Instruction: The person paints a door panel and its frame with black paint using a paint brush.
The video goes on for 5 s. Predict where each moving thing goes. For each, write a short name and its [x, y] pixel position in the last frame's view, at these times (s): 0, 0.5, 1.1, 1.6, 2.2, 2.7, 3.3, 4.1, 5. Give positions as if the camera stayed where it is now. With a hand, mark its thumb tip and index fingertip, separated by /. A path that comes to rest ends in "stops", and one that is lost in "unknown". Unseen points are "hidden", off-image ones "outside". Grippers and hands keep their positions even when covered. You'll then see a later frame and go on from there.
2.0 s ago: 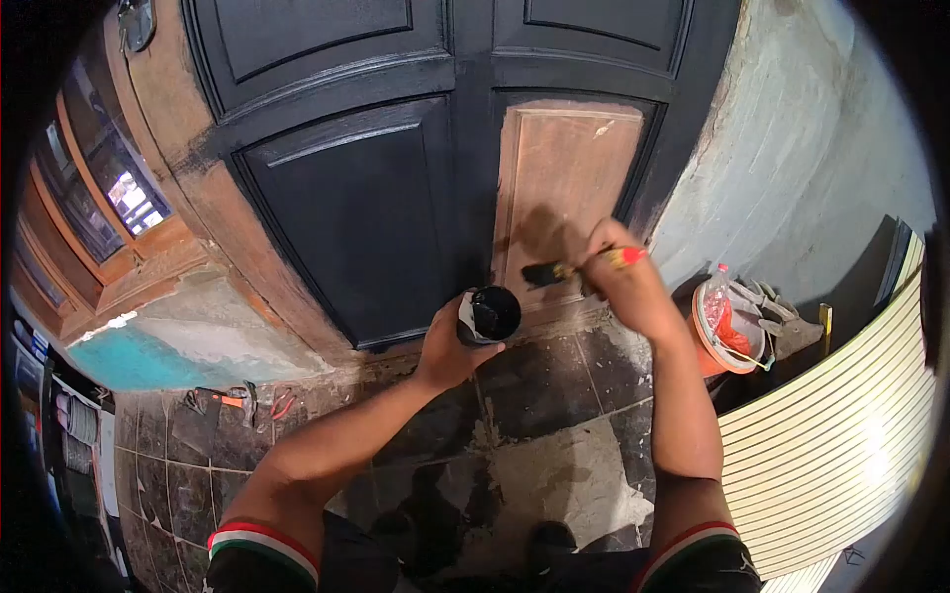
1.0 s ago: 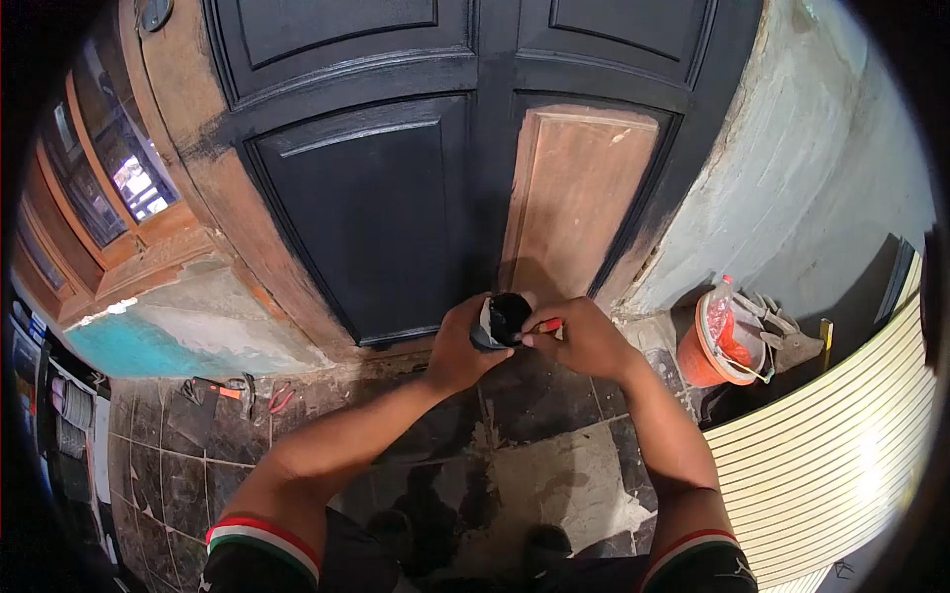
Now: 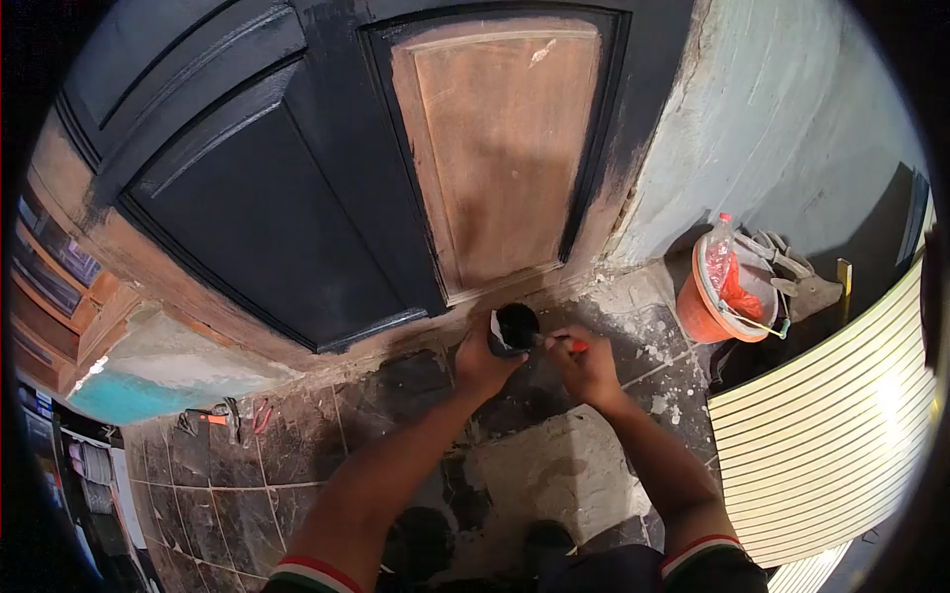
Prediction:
small black paint can with white label: [514, 329] [446, 358] [339, 447] [353, 427] [353, 427] [373, 429] [384, 425] [485, 351] [464, 371]
paint brush with red-tipped handle: [560, 342] [521, 292] [536, 298] [480, 318] [540, 299] [567, 288] [562, 285] [562, 276] [569, 279]
left hand: [526, 354]/[489, 309] [461, 380]/[435, 344] [372, 493]/[340, 434] [386, 471]/[358, 413] [382, 473]/[354, 415] [397, 475]/[374, 417] [405, 471]/[381, 413] [507, 372]/[483, 344] [483, 391]/[459, 362]
right hand: [551, 341]/[554, 337] [534, 284]/[527, 289] [546, 299]/[538, 302] [486, 318]/[481, 319] [541, 294]/[536, 296] [566, 285]/[570, 279] [554, 293]/[553, 279] [557, 273]/[562, 264] [566, 280]/[572, 272]

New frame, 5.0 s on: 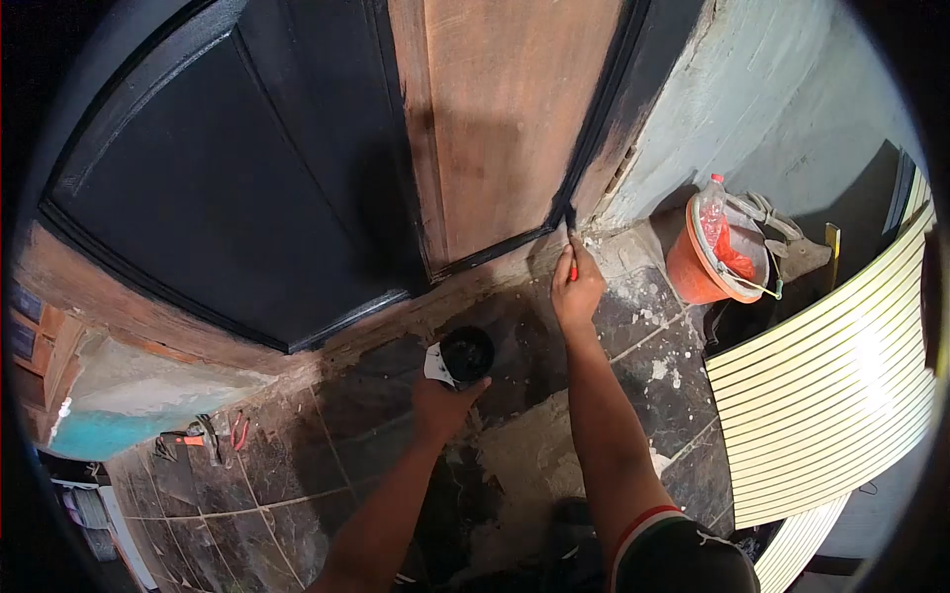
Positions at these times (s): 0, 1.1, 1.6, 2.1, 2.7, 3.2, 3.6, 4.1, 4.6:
small black paint can with white label: [463, 357] [466, 358] [469, 358] [468, 359] [463, 359] [461, 368] [462, 368] [457, 379] [450, 381]
paint brush with red-tipped handle: [572, 245] [565, 247] [574, 248] [567, 251] [575, 243] [556, 254] [575, 227] [475, 286] [464, 302]
left hand: [487, 378]/[455, 347] [491, 382]/[457, 349] [495, 381]/[463, 346] [496, 382]/[463, 348] [490, 382]/[458, 349] [487, 392]/[458, 361] [485, 391]/[455, 357] [481, 398]/[450, 369] [472, 400]/[441, 372]
right hand: [569, 247]/[573, 237] [566, 248]/[564, 246] [586, 248]/[574, 246] [577, 248]/[565, 248] [579, 241]/[568, 242] [556, 247]/[546, 249] [575, 221]/[573, 230] [480, 279]/[475, 288] [475, 299]/[475, 305]

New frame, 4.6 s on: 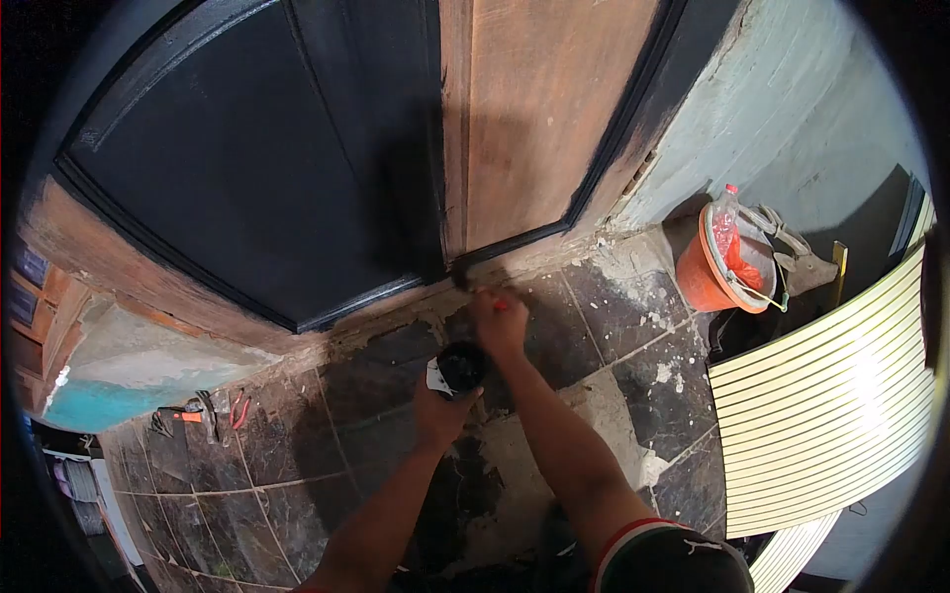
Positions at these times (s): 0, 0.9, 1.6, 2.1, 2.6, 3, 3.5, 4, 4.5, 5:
paint brush with red-tipped handle: [478, 292] [481, 284] [472, 289] [474, 287] [483, 284] [501, 278] [475, 279] [479, 277] [482, 284] [525, 274]
right hand: [490, 289]/[488, 295] [473, 285]/[474, 282] [469, 297]/[471, 286] [472, 291]/[471, 281] [474, 291]/[475, 282] [487, 278]/[486, 273] [469, 281]/[470, 273] [469, 277]/[470, 273] [480, 278]/[475, 284] [523, 262]/[517, 267]

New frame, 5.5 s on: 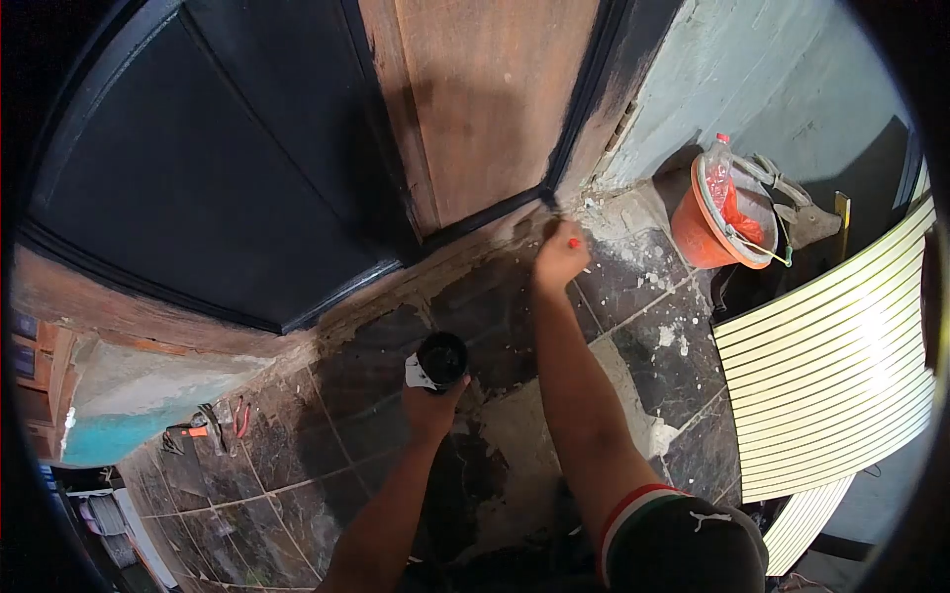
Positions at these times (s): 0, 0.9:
paint brush with red-tipped handle: [561, 219] [448, 275]
right hand: [557, 219]/[545, 222] [461, 266]/[457, 276]

